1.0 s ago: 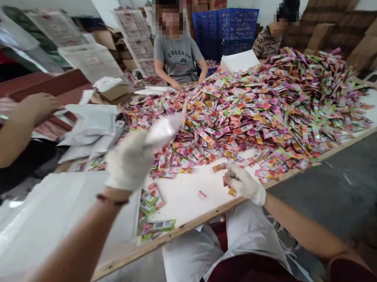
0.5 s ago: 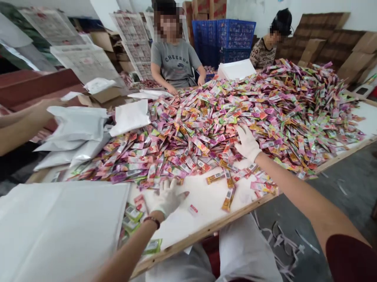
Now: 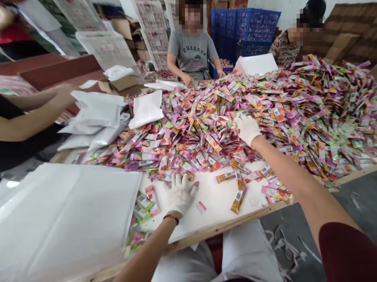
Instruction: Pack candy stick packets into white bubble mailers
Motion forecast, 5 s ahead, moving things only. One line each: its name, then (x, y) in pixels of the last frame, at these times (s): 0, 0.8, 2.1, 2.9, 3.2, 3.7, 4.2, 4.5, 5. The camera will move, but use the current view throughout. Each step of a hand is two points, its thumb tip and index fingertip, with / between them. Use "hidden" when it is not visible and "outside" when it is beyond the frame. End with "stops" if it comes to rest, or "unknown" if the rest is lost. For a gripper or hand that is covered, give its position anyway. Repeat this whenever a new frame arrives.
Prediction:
bunch of candy stick packets: hidden (216, 199) (198, 202) (216, 203) (227, 198) (224, 202) (223, 202) (221, 201) (234, 195)
left hand: (195, 184)/(186, 173) (207, 210)/(206, 192) (185, 199)/(183, 196) (188, 193)/(185, 186) (204, 205)/(204, 199) (195, 210)/(199, 198) (197, 212)/(200, 202) (208, 207)/(210, 197) (220, 210)/(220, 199)
right hand: (237, 132)/(234, 123) (227, 198)/(223, 185) (206, 191)/(202, 185) (238, 174)/(236, 172) (246, 189)/(239, 178) (245, 185)/(238, 178) (228, 177)/(229, 173) (227, 192)/(225, 182) (240, 187)/(240, 178)

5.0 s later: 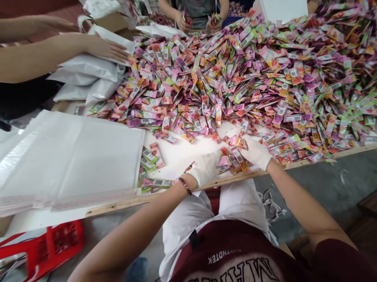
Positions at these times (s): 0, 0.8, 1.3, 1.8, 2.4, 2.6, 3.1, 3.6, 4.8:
bunch of candy stick packets: (232, 157) (216, 152) (219, 153) (229, 147) (205, 160) (204, 160) (222, 147) (207, 151) (224, 153)
left hand: (217, 167)/(218, 159) (208, 154)/(205, 152) (213, 167)/(212, 158) (208, 157)/(207, 150) (204, 160)/(201, 157) (196, 159)/(195, 154) (197, 163)/(195, 155) (201, 147)/(204, 140) (100, 178)/(105, 171)
right hand: (239, 150)/(239, 143) (226, 156)/(225, 145) (226, 158)/(224, 145) (235, 154)/(230, 142) (224, 163)/(212, 153) (222, 164)/(217, 160) (228, 154)/(226, 145) (201, 164)/(199, 153) (219, 157)/(216, 153)

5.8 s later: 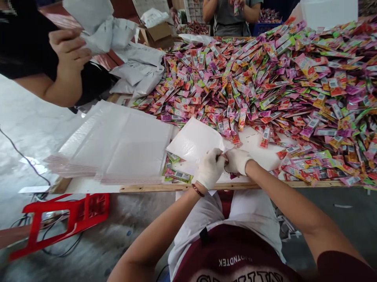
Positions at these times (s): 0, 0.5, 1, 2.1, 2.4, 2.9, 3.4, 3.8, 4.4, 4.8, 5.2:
white bubble mailer: (196, 143) (197, 140) (193, 142) (240, 163) (239, 174) (241, 173) (225, 176) (222, 178) (220, 182) (220, 179) (218, 169)
bunch of candy stick packets: (232, 166) (234, 156) (234, 139) (242, 170) hidden hidden hidden hidden hidden hidden hidden
orange candy stick packet: (267, 177) (267, 177) (267, 177) (264, 174) (264, 173) (257, 215) hidden hidden hidden hidden hidden
left hand: (220, 157)/(222, 157) (227, 160)/(229, 160) (222, 130)/(217, 134) (237, 160)/(232, 163) (232, 201)/(220, 203) (249, 216)/(242, 228) (227, 217)/(219, 227) (214, 205)/(211, 213) (204, 208)/(201, 219) (194, 207)/(199, 197) (201, 191)/(197, 196)
right hand: (224, 168)/(223, 158) (228, 165)/(227, 158) (254, 139)/(249, 137) (266, 179)/(276, 189) (271, 174)/(267, 170) (258, 216)/(260, 222) (240, 222)/(230, 215) (208, 179)/(202, 163) (231, 223)/(231, 228) (262, 202)/(249, 196) (242, 186)/(239, 187)

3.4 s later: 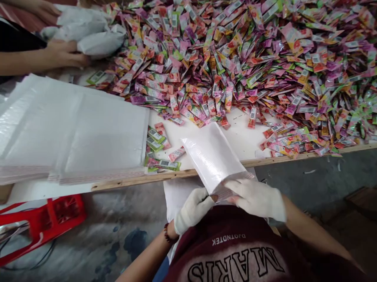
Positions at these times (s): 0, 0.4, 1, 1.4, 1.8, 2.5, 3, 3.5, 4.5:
white bubble mailer: (215, 159) (213, 160) (212, 163) (209, 162) (206, 152) (177, 130) (110, 41) stops
left hand: (220, 197)/(213, 208) (205, 189)/(203, 197) (195, 193)/(193, 204) (185, 194)/(190, 183) (191, 177)/(187, 183) (169, 117)/(175, 116) (204, 141)/(193, 126) unknown
right hand: (233, 200)/(224, 195) (196, 165)/(189, 148) (225, 202)/(224, 206) (251, 179)/(239, 175) (232, 168)/(229, 168) (247, 151)/(232, 121) (277, 106)/(294, 83) (268, 108)/(275, 87) (358, 82)/(358, 80)

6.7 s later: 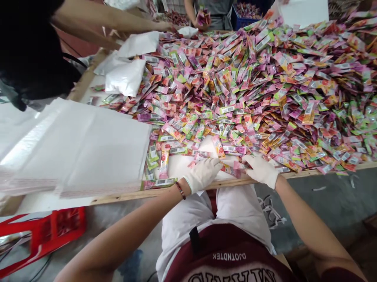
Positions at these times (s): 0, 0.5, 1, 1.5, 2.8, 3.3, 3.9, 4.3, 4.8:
bunch of pink candy stick packets: (236, 167) (226, 151) (232, 143) (213, 145) (234, 144) (219, 171) (238, 157) (245, 158) (274, 142)
left hand: (217, 172)/(221, 170) (213, 165)/(219, 158) (195, 164)/(201, 157) (192, 168)/(198, 164) (161, 164)/(161, 156) (170, 155)/(171, 145) (213, 152)/(220, 150) (208, 155)/(214, 152) (238, 168)/(241, 169)
right hand: (245, 170)/(243, 166) (232, 150)/(230, 144) (237, 147)/(234, 140) (219, 149)/(218, 145) (240, 149)/(239, 146) (225, 174)/(220, 169) (245, 168)/(241, 159) (250, 169)/(248, 162) (282, 147)/(274, 138)

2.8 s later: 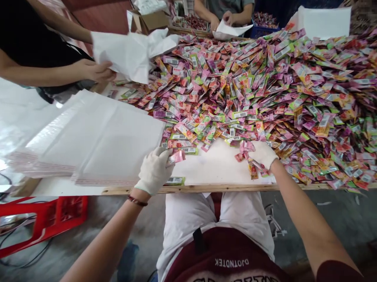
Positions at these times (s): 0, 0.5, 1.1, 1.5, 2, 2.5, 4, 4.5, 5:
bunch of pink candy stick packets: (246, 149) (228, 174) (248, 163) (254, 164) (285, 151) (298, 147) (282, 152) (257, 169) (246, 151)
left hand: (173, 162)/(173, 153) (183, 153)/(184, 144) (223, 155)/(230, 153) (219, 157)/(224, 154) (248, 173)/(250, 175) (235, 173)/(238, 172) (229, 160)/(228, 153) (204, 171)/(205, 163) (244, 170)/(247, 167)
right hand: (251, 154)/(249, 152) (233, 178)/(228, 172) (254, 174)/(251, 165) (259, 175)/(258, 168) (293, 157)/(285, 147) (296, 155)/(292, 147) unknown

